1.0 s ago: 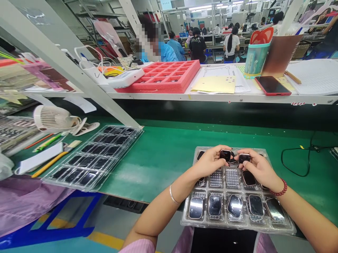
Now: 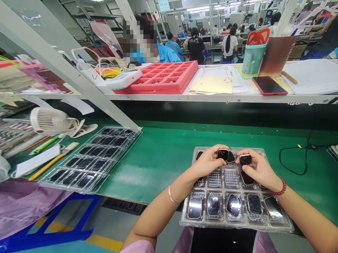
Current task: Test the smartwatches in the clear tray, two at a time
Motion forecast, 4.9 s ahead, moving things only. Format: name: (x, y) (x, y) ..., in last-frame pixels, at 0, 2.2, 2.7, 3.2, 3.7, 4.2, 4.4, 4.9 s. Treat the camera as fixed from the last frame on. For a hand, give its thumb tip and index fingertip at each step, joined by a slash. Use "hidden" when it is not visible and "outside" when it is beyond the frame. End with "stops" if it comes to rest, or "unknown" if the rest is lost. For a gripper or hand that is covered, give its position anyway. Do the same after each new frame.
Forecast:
black-screen smartwatch: (223, 155) (206, 200) (222, 178) (223, 157) (221, 154) (227, 159) stops
black-screen smartwatch: (245, 160) (275, 187) (279, 178) (242, 156) (241, 155) (239, 157) stops
left hand: (226, 163)/(230, 149) (203, 223)/(222, 177) (217, 198)/(230, 163) (228, 160)/(229, 154) (227, 159)/(228, 148) (228, 162)/(232, 148) (229, 163)/(231, 150) (228, 163)/(231, 151)
right hand: (242, 167)/(238, 157) (293, 218)/(261, 169) (275, 190)/(257, 158) (241, 158)/(235, 148) (240, 159)/(235, 146) (240, 162)/(234, 150) stops

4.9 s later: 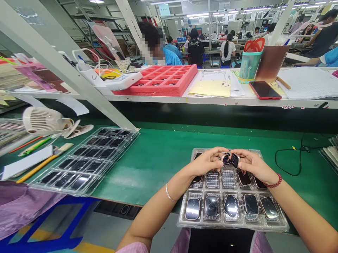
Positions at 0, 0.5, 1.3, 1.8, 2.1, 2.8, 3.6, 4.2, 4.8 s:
black-screen smartwatch: (224, 160) (225, 159) (212, 174) (208, 174) stops
black-screen smartwatch: (234, 160) (234, 159) (229, 175) (226, 177) stops
black-screen smartwatch: (244, 178) (244, 178) (246, 180) (247, 182) (235, 160) (218, 155) (219, 152) (216, 152) (217, 154)
black-screen smartwatch: (260, 182) (260, 182) (261, 182) (261, 182) (257, 159) (233, 153) (236, 152) (235, 154) (236, 156)
left hand: (226, 164)/(229, 152) (227, 162)/(229, 152) (218, 168)/(217, 170) (250, 185)/(247, 174) (237, 163)/(238, 159) (219, 155)/(224, 144) (220, 156)/(225, 147) stops
right hand: (236, 164)/(230, 153) (236, 162)/(230, 151) (227, 170)/(225, 170) (264, 180)/(262, 178) (251, 158)/(258, 157) (234, 154)/(229, 146) (234, 157)/(230, 146) (235, 162)/(229, 149) (233, 161)/(230, 153)

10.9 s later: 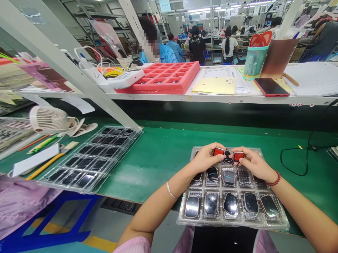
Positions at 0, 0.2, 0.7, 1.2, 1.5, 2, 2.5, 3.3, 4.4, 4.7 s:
left hand: (226, 157)/(226, 151) (226, 154)/(225, 153) (222, 146)/(223, 150) (224, 151)/(225, 148) (224, 157)/(225, 148) (223, 158)/(225, 148) (224, 157)/(227, 148) (224, 156)/(228, 147) (222, 159)/(226, 149) (222, 159)/(225, 147)

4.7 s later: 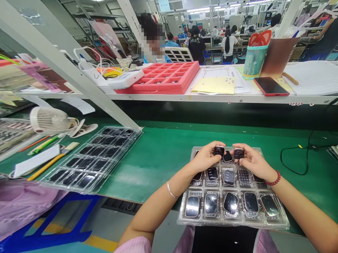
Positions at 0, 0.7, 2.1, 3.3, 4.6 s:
black-screen smartwatch: (219, 150) (212, 139) (222, 154) (222, 155) hidden
black-screen smartwatch: (239, 153) (250, 143) (243, 155) (242, 156) (253, 155)
left hand: (222, 158)/(225, 146) (207, 133)/(221, 142) (225, 159)/(229, 150) (226, 159)/(230, 150) unknown
right hand: (238, 161)/(233, 146) (254, 139)/(239, 144) (238, 158)/(235, 152) (238, 159)/(235, 153) (259, 151)/(246, 145)

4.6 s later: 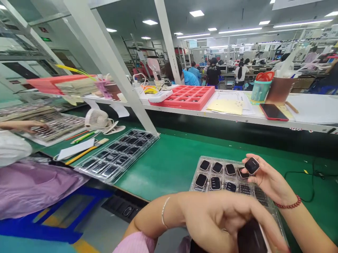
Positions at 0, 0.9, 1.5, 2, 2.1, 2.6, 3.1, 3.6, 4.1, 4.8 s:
black-screen smartwatch: hidden (236, 160) (236, 158) (236, 157) (237, 156) (230, 158) (227, 159) (231, 160) stops
black-screen smartwatch: (252, 166) (255, 166) (271, 168) (287, 171) (255, 157) (244, 163) (244, 164) (242, 164) stops

